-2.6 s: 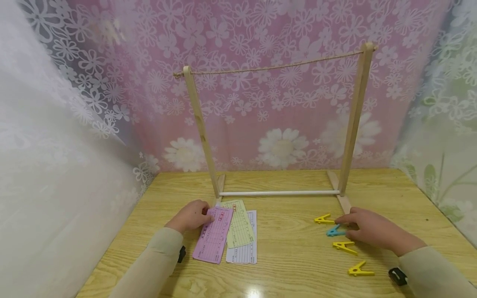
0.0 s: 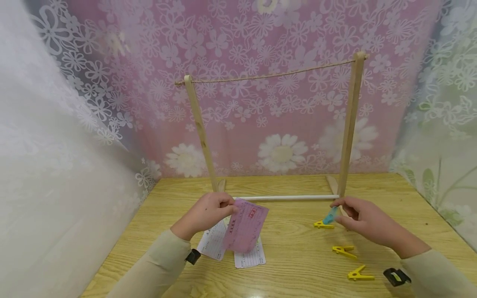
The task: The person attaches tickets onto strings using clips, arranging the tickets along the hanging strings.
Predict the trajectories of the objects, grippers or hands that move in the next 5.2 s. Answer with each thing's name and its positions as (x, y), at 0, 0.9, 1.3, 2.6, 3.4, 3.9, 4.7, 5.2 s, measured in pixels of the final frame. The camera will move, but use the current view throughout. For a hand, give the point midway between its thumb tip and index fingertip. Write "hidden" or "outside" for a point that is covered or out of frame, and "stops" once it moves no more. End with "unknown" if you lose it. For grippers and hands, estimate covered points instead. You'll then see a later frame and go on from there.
pink ticket: (245, 226) (262, 200) (269, 188) (299, 161) (316, 134) (321, 115) (326, 110) (326, 108)
blue clothespin: (331, 215) (337, 184) (340, 167) (347, 108) (352, 69) (345, 52) (340, 69) (338, 67)
left hand: (239, 211) (251, 187) (259, 175) (291, 147) (307, 118) (310, 101) (317, 93) (320, 93)
right hand: (336, 211) (344, 178) (349, 161) (358, 99) (364, 58) (359, 42) (348, 59) (345, 58)

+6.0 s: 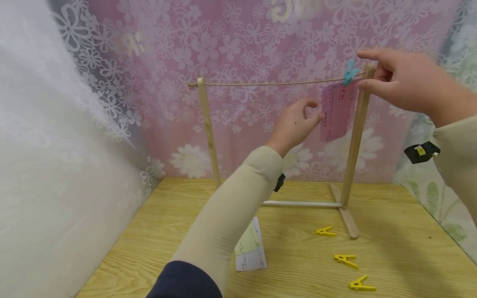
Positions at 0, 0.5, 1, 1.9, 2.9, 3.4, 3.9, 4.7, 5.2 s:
pale yellow ticket: (248, 238) (248, 238) (248, 238) (248, 238) (248, 238) (248, 238) (248, 238) (247, 220) (245, 217)
left hand: (326, 110) (318, 119) (309, 132) (273, 169) (245, 201) (235, 210) (235, 214) (233, 218) (232, 217)
right hand: (363, 71) (361, 89) (352, 121) (344, 169) (338, 212) (337, 222) (336, 226) (334, 231) (334, 231)

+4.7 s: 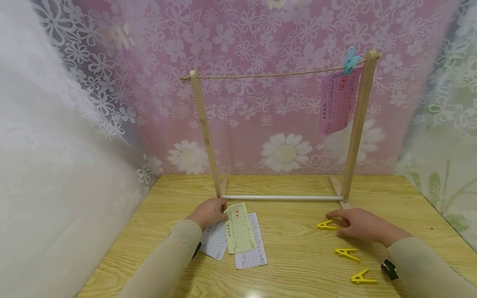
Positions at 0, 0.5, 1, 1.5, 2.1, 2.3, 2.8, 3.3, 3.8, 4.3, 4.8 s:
pale yellow ticket: (240, 228) (239, 226) (238, 226) (239, 225) (237, 225) (238, 224) (247, 212) (253, 196) (255, 184) (260, 172) (271, 153)
yellow clothespin: (326, 226) (327, 224) (330, 220) (331, 216) (331, 207) (331, 203) (338, 190) (338, 163) (329, 141) (326, 117) (323, 96)
left hand: (232, 215) (231, 213) (233, 209) (234, 208) (231, 205) (231, 204) (241, 198) (246, 181) (248, 167) (253, 155) (262, 137)
right hand: (334, 225) (335, 226) (338, 218) (336, 214) (337, 207) (338, 202) (346, 187) (348, 159) (339, 137) (337, 113) (334, 89)

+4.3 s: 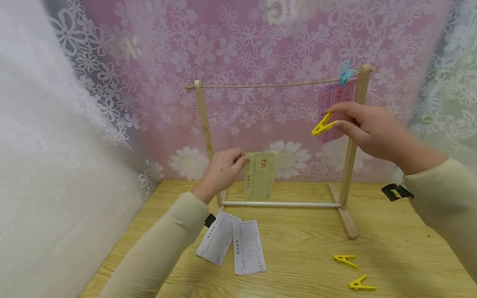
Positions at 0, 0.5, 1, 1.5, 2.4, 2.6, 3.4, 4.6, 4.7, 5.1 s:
pale yellow ticket: (260, 176) (270, 159) (281, 146) (289, 129) (297, 122) stops
yellow clothespin: (323, 125) (320, 105) (315, 86) (310, 75) (305, 84) stops
left hand: (253, 160) (262, 143) (274, 131) (280, 116) (287, 107) (288, 107) (284, 108) (260, 148) (257, 152) (250, 170)
right hand: (333, 121) (330, 99) (327, 78) (319, 67) (313, 75) (314, 76) (316, 85) (333, 147) (333, 155) (334, 178)

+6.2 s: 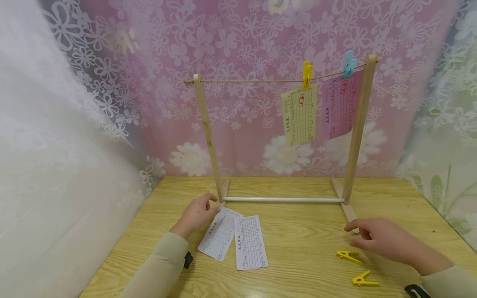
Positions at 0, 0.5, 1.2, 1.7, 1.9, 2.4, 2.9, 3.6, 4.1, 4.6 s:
white ticket: (220, 234) (220, 234) (220, 234) (219, 232) (218, 230) (216, 228) (214, 223) (215, 206) (217, 189) (224, 174)
yellow clothespin: (348, 256) (348, 256) (346, 254) (347, 254) (346, 253) (345, 241) (344, 228) (334, 208) (326, 184) (313, 150)
left hand: (225, 203) (223, 210) (224, 219) (223, 216) (223, 213) (221, 209) (221, 204) (221, 192) (222, 177) (226, 161)
right hand: (349, 236) (354, 250) (356, 255) (355, 250) (355, 250) (353, 239) (350, 226) (341, 204) (336, 179) (324, 146)

